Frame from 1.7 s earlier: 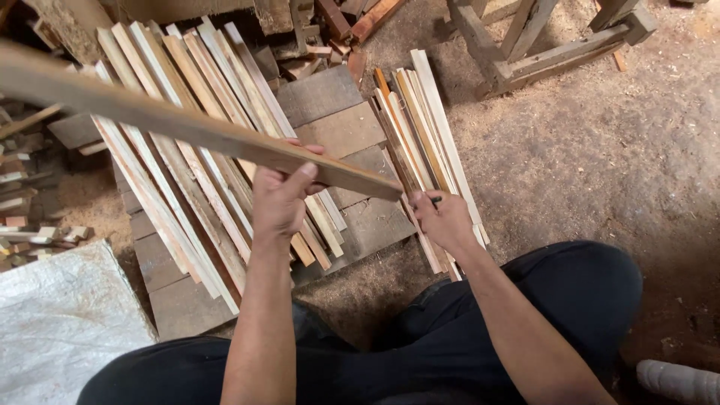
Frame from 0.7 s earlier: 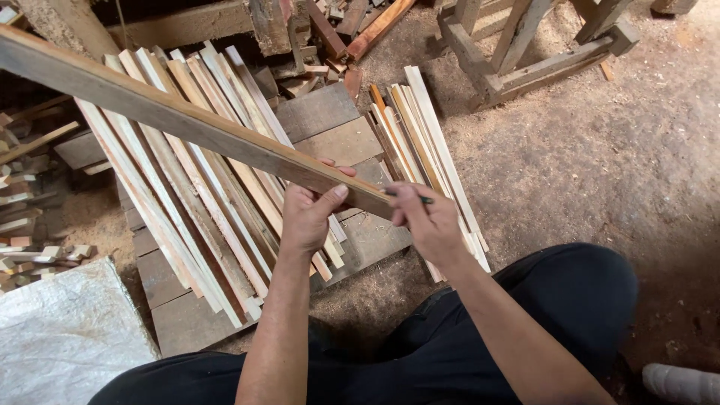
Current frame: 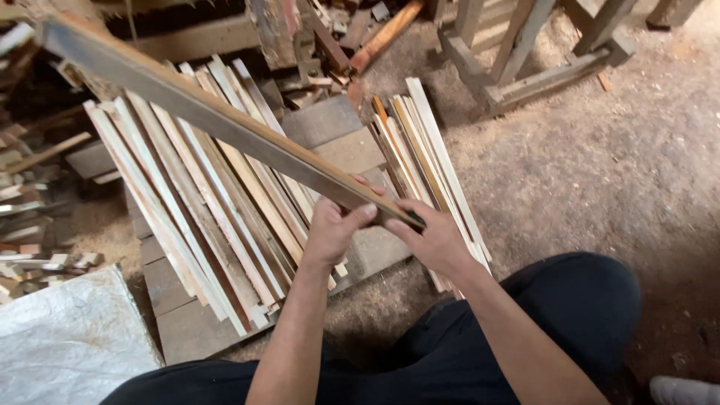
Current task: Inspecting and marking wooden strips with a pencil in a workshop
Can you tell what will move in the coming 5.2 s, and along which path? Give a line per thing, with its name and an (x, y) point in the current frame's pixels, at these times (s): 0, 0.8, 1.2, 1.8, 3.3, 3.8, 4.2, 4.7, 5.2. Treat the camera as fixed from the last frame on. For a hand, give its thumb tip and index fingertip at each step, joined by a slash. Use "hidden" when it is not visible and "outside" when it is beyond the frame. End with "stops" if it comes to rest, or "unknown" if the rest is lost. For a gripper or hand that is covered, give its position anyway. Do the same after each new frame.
dark flat wooden template slat: (231, 133) (297, 136) (292, 136) (306, 146) (350, 182) (333, 187) (326, 210) (267, 223) (285, 198)
dark green pencil: (414, 217) (415, 195) (413, 196) (421, 227) (419, 194) (418, 236) (398, 236) (365, 235) (332, 234)
tan wooden strip: (236, 117) (305, 121) (301, 123) (317, 136) (357, 170) (343, 179) (363, 207) (262, 183) (264, 172)
left hand: (379, 209)/(367, 180) (394, 215)/(393, 202) (395, 217)/(394, 198) (385, 212)/(385, 196) (408, 219)/(403, 200) (348, 191)/(337, 173) (317, 189)/(318, 190) (239, 198)/(228, 192) (270, 179)/(266, 169)
right hand: (390, 225)/(394, 207) (390, 180)/(376, 180) (392, 185)/(379, 186) (400, 238)/(405, 224) (394, 179)/(378, 189) (401, 234)/(394, 231) (382, 228)/(378, 236) (285, 209)/(286, 201) (312, 243)/(320, 225)

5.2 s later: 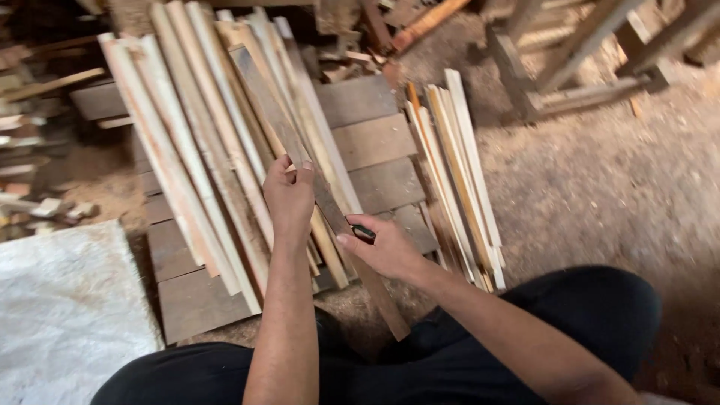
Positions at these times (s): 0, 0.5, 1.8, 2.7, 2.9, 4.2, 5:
dark flat wooden template slat: (317, 189) (408, 198) (413, 160) (437, 111) (394, 100) (311, 129) (353, 111)
dark green pencil: (362, 232) (471, 208) (446, 238) (473, 235) (462, 231) (451, 241) (472, 220)
white wooden strip: (472, 174) (472, 174) (377, 127) (233, 94) (268, 83) (314, 117) (357, 101)
left hand: (306, 167)/(300, 156) (410, 208)/(409, 200) (420, 179)/(424, 183) (369, 165)/(357, 140) (423, 198)/(407, 169) (395, 195)/(385, 169) (445, 233)/(441, 211)
right hand: (343, 240)/(349, 220) (460, 209)/(459, 201) (454, 229)/(433, 228) (448, 227)/(463, 213) (434, 230)/(455, 210) (435, 246)/(443, 217) (470, 213)/(448, 205)

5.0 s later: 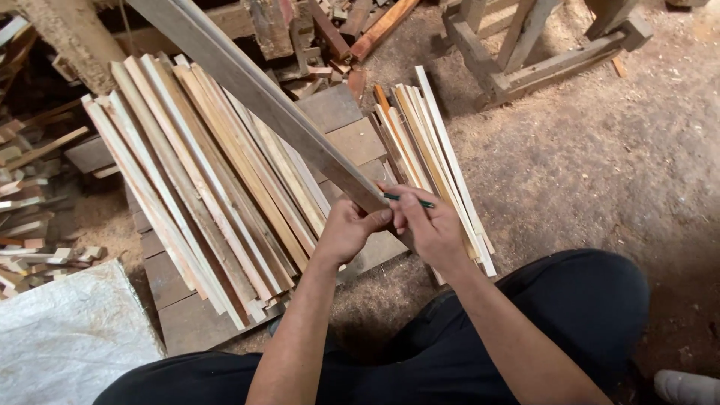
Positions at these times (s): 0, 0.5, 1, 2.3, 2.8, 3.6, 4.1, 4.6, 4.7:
dark flat wooden template slat: (281, 118) (221, 128) (214, 133) (235, 120) (300, 150) (287, 145) (338, 180) (400, 208) (396, 208)
dark green pencil: (408, 200) (410, 201) (431, 196) (416, 217) (415, 214) (414, 209) (434, 202) (414, 138) (412, 142)
white wooden strip: (288, 108) (226, 114) (220, 119) (242, 108) (308, 138) (294, 131) (347, 170) (412, 208) (408, 207)
left hand: (394, 217)/(388, 198) (360, 197)/(350, 175) (351, 191)/(338, 167) (355, 195)/(349, 165) (388, 210)/(386, 197) (375, 206)/(367, 183) (366, 205)/(359, 187) (415, 233)/(410, 207) (413, 231)/(409, 207)
right hand: (404, 194)/(384, 190) (403, 193)/(387, 193) (419, 191)/(406, 180) (391, 226)/(398, 206) (390, 175)/(362, 175) (384, 212)/(397, 187) (419, 190)/(407, 174) (393, 123)/(365, 114) (391, 126)/(365, 121)

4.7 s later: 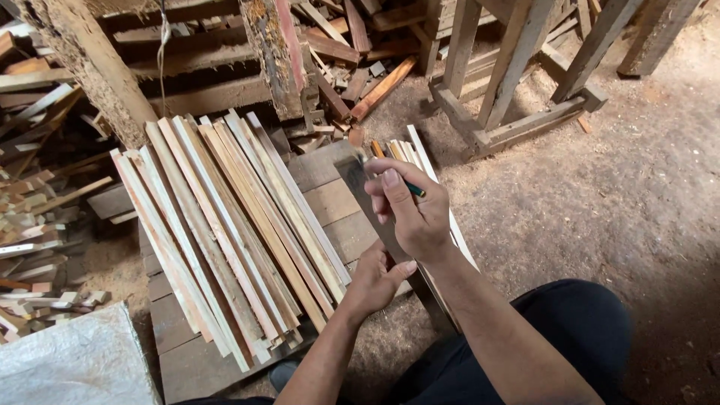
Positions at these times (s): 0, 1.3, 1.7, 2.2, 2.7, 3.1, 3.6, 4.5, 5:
dark flat wooden template slat: (394, 245) (310, 230) (254, 260) (296, 232) (380, 228) (389, 227) (386, 229) (374, 211) (353, 202)
dark green pencil: (407, 186) hidden hidden (343, 261) (429, 238) hidden hidden hidden hidden
white wooden strip: (404, 245) (341, 233) (254, 226) (247, 223) stops
pale cream wooden strip: (441, 200) (441, 200) (441, 200) (441, 200) (441, 200) (440, 195) (438, 196) (347, 168) (327, 186)
left hand: (410, 267)/(405, 244) (312, 234)/(311, 235) (233, 240)/(224, 235) (293, 228)/(283, 214) (377, 238)/(372, 231) (388, 235)/(382, 229) (387, 235)/(379, 230) (379, 217)/(382, 222) (356, 218)/(360, 217)
right hand: (390, 172)/(368, 168) (361, 257)/(360, 264) (275, 246)/(278, 234) (326, 263)/(330, 251) (417, 237)/(422, 233) (438, 258)/(447, 253) (451, 249)/(457, 251) (406, 269)/(399, 285) (401, 287)/(390, 293)

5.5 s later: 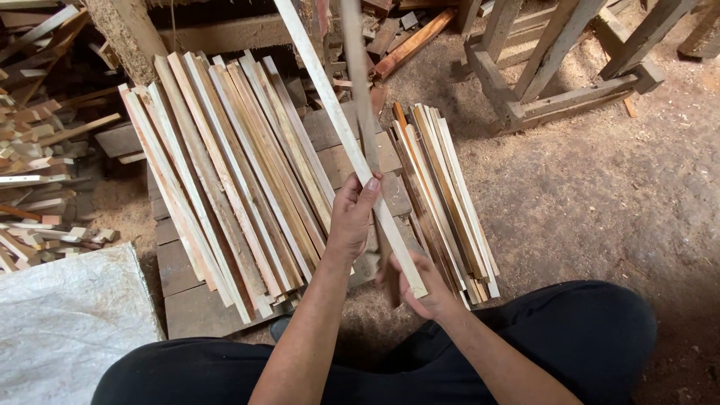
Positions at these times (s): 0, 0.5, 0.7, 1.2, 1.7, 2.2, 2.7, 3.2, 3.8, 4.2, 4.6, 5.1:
dark flat wooden template slat: (369, 141) (379, 126) (373, 123) (389, 119) (362, 118) (310, 150) (310, 160) (312, 133) (317, 120) (274, 118) (253, 149) (286, 115)
dark green pencil: hidden hidden hidden hidden (437, 211) (428, 225) (431, 229) (432, 237) (434, 214) (426, 212) (470, 216) (419, 198)
pale cream wooden strip: (351, 149) (328, 138) (337, 140) (316, 128) (332, 151) (318, 141) (316, 149) (320, 124) (327, 111) (282, 107) (259, 139) (295, 104)
left hand: (376, 180)/(379, 177) (359, 179)/(346, 174) (372, 185)/(355, 174) (378, 197)/(362, 170) (380, 204)/(372, 177) (384, 210)/(374, 182) (371, 203)/(361, 179) (402, 220)/(397, 194) (410, 228)/(409, 215) (393, 208)/(387, 185) (344, 182)/(332, 160) (404, 228)/(405, 208)
right hand: (387, 282)/(395, 262) (399, 244)/(411, 223) (407, 242)/(420, 221) (413, 238)/(426, 220) (417, 240)/(431, 216) (407, 250)/(412, 228) (414, 259)/(417, 232) (411, 237)/(412, 228) (418, 209)/(410, 206) (413, 206)/(399, 204) (459, 203)/(445, 218) (402, 192)/(388, 188)

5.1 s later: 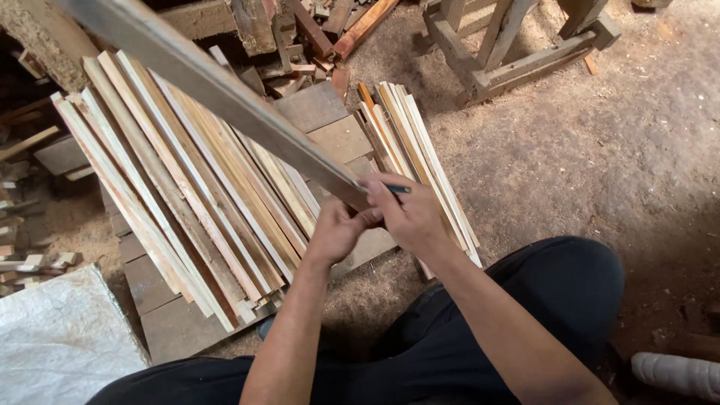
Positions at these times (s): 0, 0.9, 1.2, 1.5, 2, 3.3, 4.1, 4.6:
dark flat wooden template slat: (242, 113) (314, 168) (378, 184) (368, 182) (333, 170) (270, 131) (211, 136) (268, 141)
dark green pencil: (391, 188) (421, 196) (397, 128) (400, 153) (401, 186) (433, 208) (439, 209) (412, 224)
pale cream wooden strip: (250, 100) (324, 158) (391, 180) (380, 178) (343, 161) (278, 121) (216, 127) (298, 122)
left hand: (381, 219)/(380, 198) (364, 207)/(362, 192) (412, 239)/(408, 219) (401, 236)/(395, 212) (387, 220)/(381, 203) (378, 206)/(368, 188) (335, 187)/(325, 169) (345, 201)/(337, 185)
right hand: (373, 184)/(359, 181) (404, 182)/(385, 170) (379, 104)/(350, 96) (375, 132)/(358, 145) (379, 170)/(361, 180) (422, 191)/(409, 195) (425, 193)/(412, 200) (394, 213)/(388, 218)

